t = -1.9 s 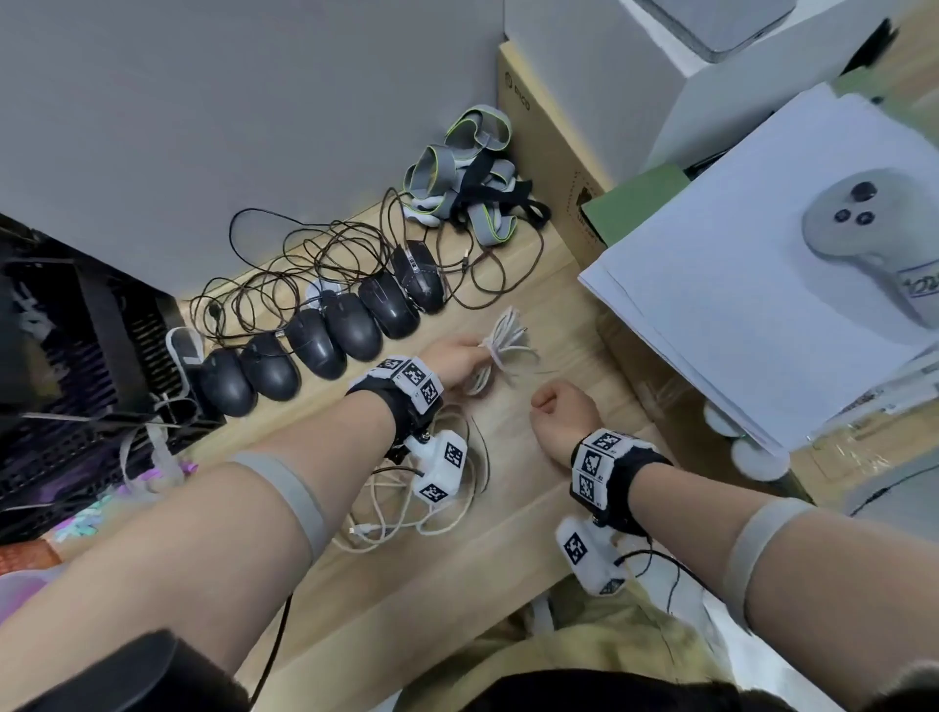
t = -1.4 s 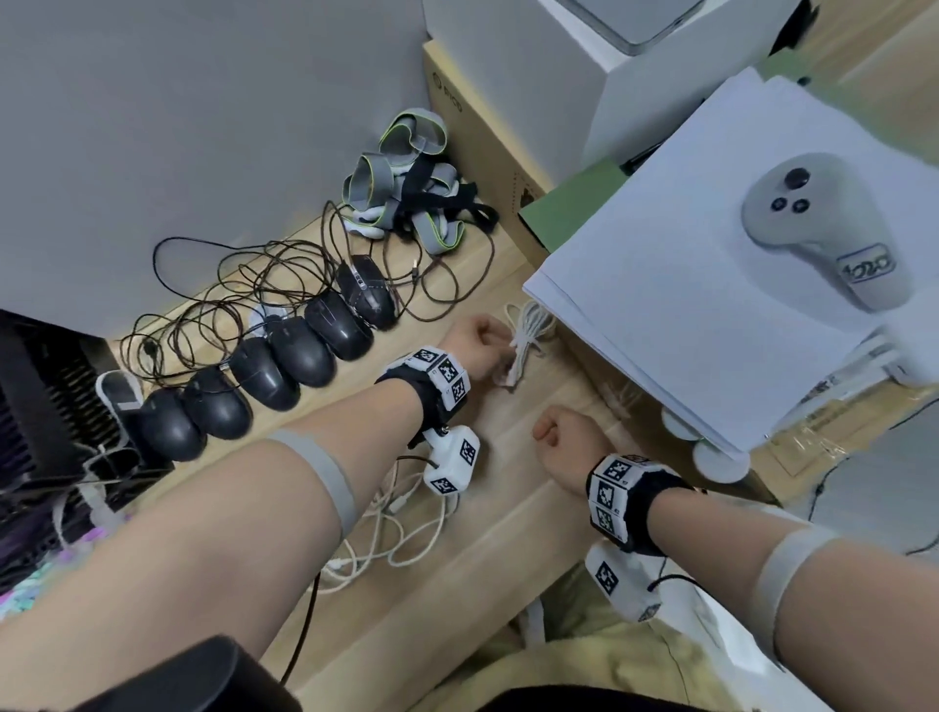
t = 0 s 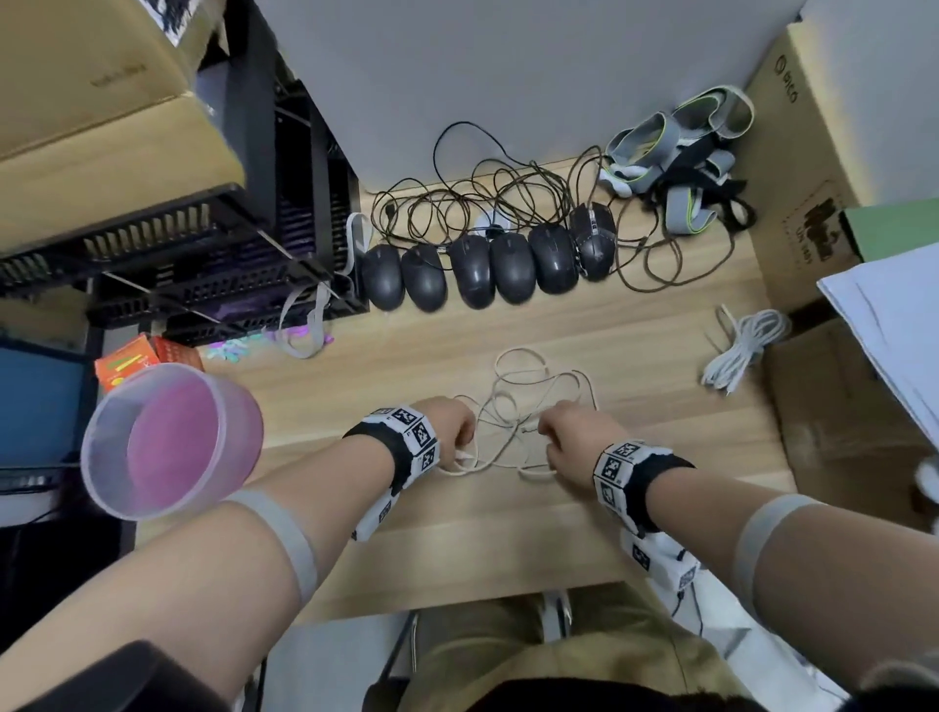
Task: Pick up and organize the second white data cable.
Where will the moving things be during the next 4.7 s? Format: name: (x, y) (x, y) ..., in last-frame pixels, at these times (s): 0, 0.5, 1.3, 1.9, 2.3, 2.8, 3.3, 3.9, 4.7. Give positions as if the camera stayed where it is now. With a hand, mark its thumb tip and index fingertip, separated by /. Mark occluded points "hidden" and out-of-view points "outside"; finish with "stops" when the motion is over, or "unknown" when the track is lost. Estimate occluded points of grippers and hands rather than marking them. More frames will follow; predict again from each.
long white data cable: (514, 414) (500, 409) (513, 427) (527, 389) (518, 367) (509, 400) (529, 400) (490, 395) (497, 417)
left hand: (454, 466)/(458, 448) (448, 441)/(438, 442) (480, 257)/(487, 272) (513, 241)/(522, 274) (506, 253)/(531, 258) (531, 330)/(525, 330) (555, 266)/(537, 303) (503, 229)/(504, 257) (539, 351)/(548, 328)
right hand: (555, 442)/(542, 432) (546, 437)/(543, 432) (538, 322)/(540, 341) (531, 316)/(532, 305) (518, 318)/(526, 323) (527, 311)/(527, 308) (533, 302)/(529, 330) (517, 350)/(517, 364) (531, 342)/(527, 344)

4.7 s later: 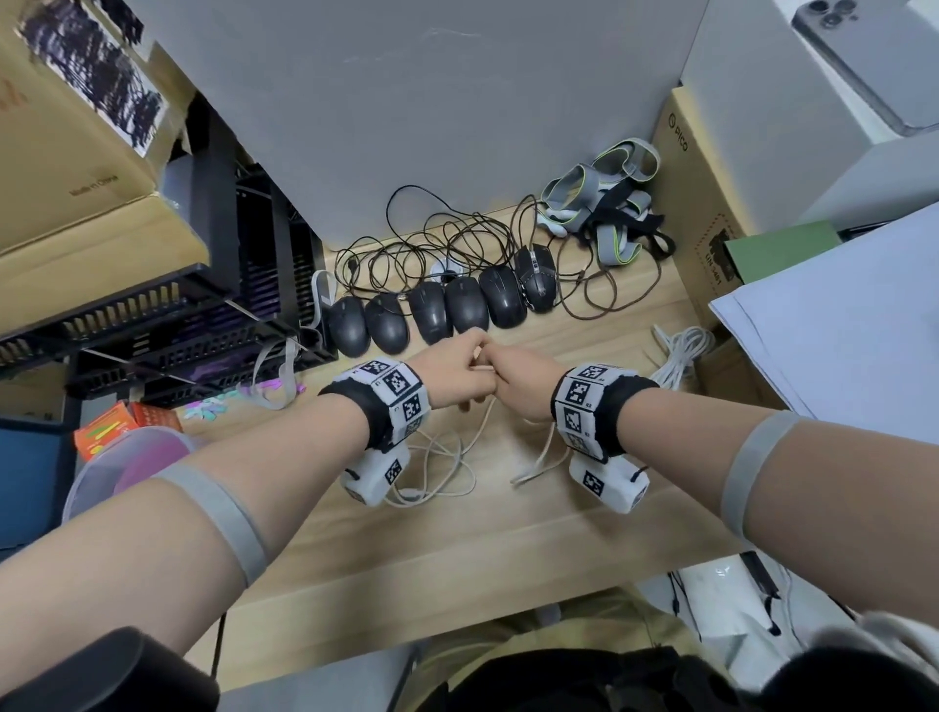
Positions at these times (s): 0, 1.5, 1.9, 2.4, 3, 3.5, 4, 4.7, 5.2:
long white data cable: (458, 448) (455, 416) (459, 390) (468, 365) (479, 320) (460, 345) (468, 358) (457, 329) (455, 340)
left hand: (487, 383)/(494, 362) (511, 349)/(471, 385) (498, 366)/(472, 376) (486, 315)/(473, 350) (498, 289)/(489, 325) (474, 297)/(473, 322) (518, 369)/(464, 366) (469, 318)/(454, 336) (447, 289)/(457, 307)
right hand: (480, 376)/(478, 378) (469, 397)/(488, 402) (492, 383)/(500, 373) (502, 319)/(508, 330) (464, 404)/(468, 389) (468, 411)/(478, 408) (489, 377)/(505, 375) (493, 385)/(486, 389) (481, 420)/(486, 420)

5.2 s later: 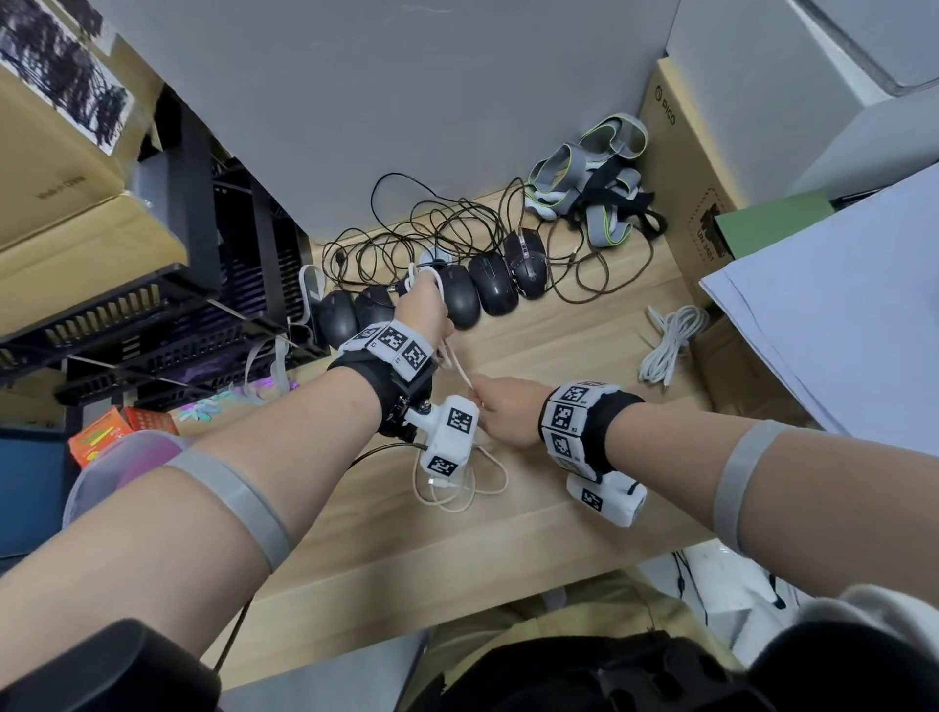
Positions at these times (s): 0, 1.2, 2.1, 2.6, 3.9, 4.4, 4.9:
long white data cable: (443, 330) (466, 326) (446, 306) (471, 313) (469, 333) (464, 316) (458, 318)
left hand: (432, 278)/(443, 297) (483, 347)/(469, 363) (477, 316)/(445, 337) (500, 315)/(476, 358) (499, 343)/(457, 380) (486, 304)/(471, 334) (478, 305)/(460, 334)
right hand: (473, 410)/(479, 409) (492, 349)/(503, 347) (520, 329)/(521, 356) (468, 377)/(459, 392) (519, 354)/(516, 368) (476, 418)/(487, 426) (491, 404)/(511, 420)

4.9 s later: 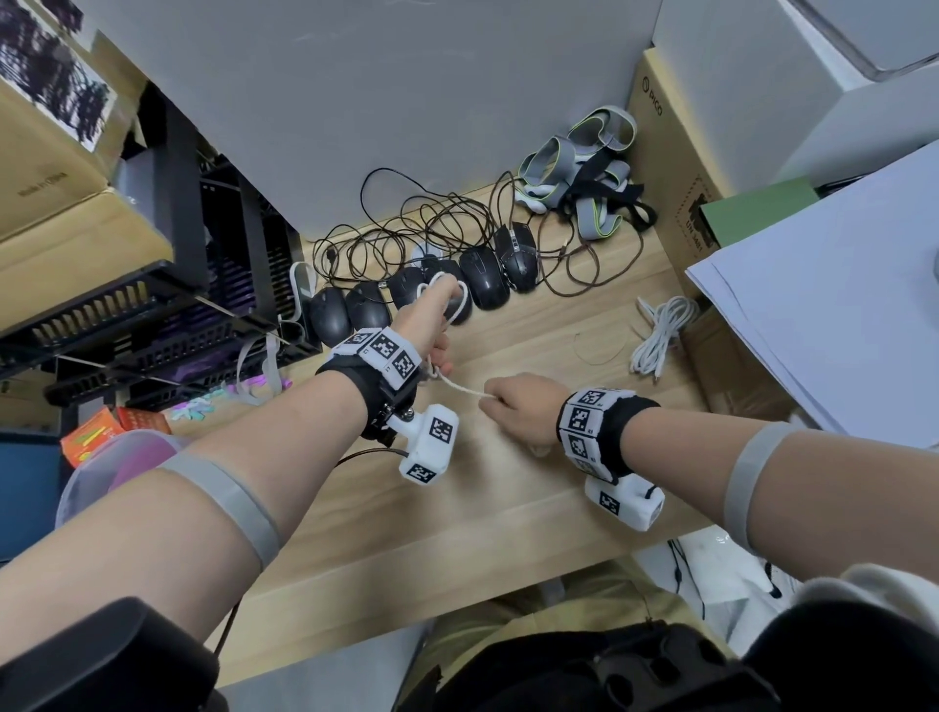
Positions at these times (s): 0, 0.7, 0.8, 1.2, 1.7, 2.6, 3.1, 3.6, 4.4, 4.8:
long white data cable: (448, 311) (465, 332) (463, 327) (453, 313) (485, 319) (454, 314) (435, 314) (441, 307) (469, 324) (452, 328)
left hand: (466, 298)/(449, 327) (478, 367)/(453, 370) (479, 354)/(465, 372) (487, 317)/(448, 347) (485, 337)/(482, 340) (472, 299)/(474, 323) (449, 305)/(449, 329) (462, 289)/(455, 310) (495, 365)/(462, 368) (481, 318)/(470, 325)
right hand: (482, 397)/(502, 412) (508, 329)/(533, 342) (507, 332)/(529, 349) (484, 353)/(492, 381) (483, 363)/(476, 375) (526, 384)/(495, 377) (510, 387)/(505, 383) (534, 381)/(524, 376) (506, 302)/(502, 305) (504, 321)/(509, 332)

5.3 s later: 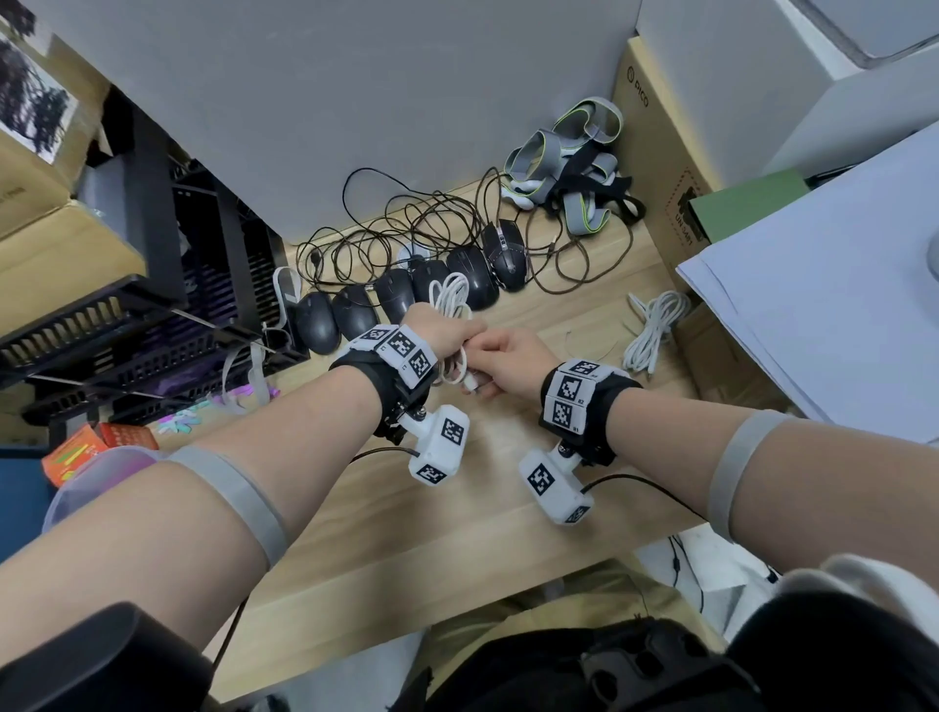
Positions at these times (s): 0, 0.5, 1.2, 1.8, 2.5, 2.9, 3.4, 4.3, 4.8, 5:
long white data cable: (452, 320) (470, 338) (462, 338) (493, 321) (498, 340) (517, 364) (517, 358) (528, 384) (517, 376) (517, 378)
thin twist tie: (586, 358) (586, 358) hidden hidden hidden hidden hidden hidden (520, 344) (515, 341)
left hand: (484, 324)/(458, 335) (497, 361)/(474, 375) (486, 364)/(456, 377) (485, 373)/(483, 367) (491, 353)/(480, 340) (507, 378)/(504, 329) (520, 374)/(509, 345) (517, 399)/(511, 368) (513, 398)/(497, 375) (511, 401)/(495, 385)
right hand: (456, 355)/(455, 368) (591, 399)/(590, 394) (541, 368)/(540, 369) (516, 343)/(513, 347) (495, 348)/(500, 354) (510, 346)/(517, 348) (514, 344)/(512, 338) (515, 359)/(517, 370) (515, 342)/(515, 331) (512, 344)/(512, 332)

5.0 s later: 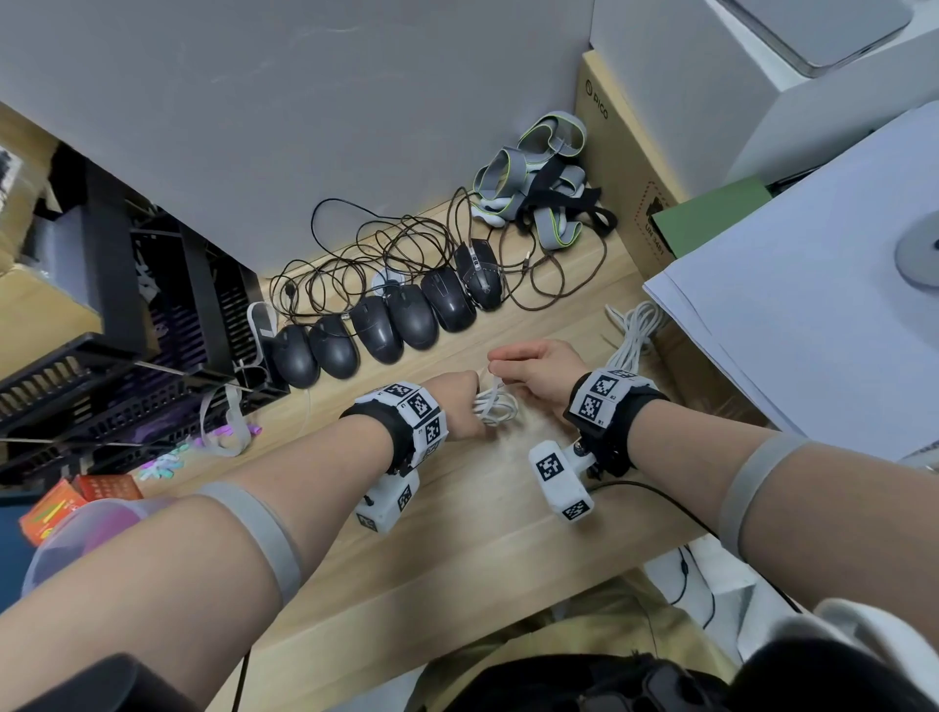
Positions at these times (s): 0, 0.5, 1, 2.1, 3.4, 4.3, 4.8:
long white data cable: (496, 402) (497, 402) (495, 406) (501, 412) (515, 413) stops
left hand: (491, 427)/(475, 411) (492, 431)/(483, 410) (494, 435)/(484, 420) (492, 443)/(491, 419) (507, 445)/(501, 428) (507, 438)/(501, 418) (510, 450)/(495, 405)
right hand: (488, 369)/(486, 357) (489, 364)/(486, 353) (484, 369)/(483, 362) (488, 374)/(489, 370) (499, 384)/(500, 374) (498, 376)/(498, 379) (488, 387)/(493, 384)

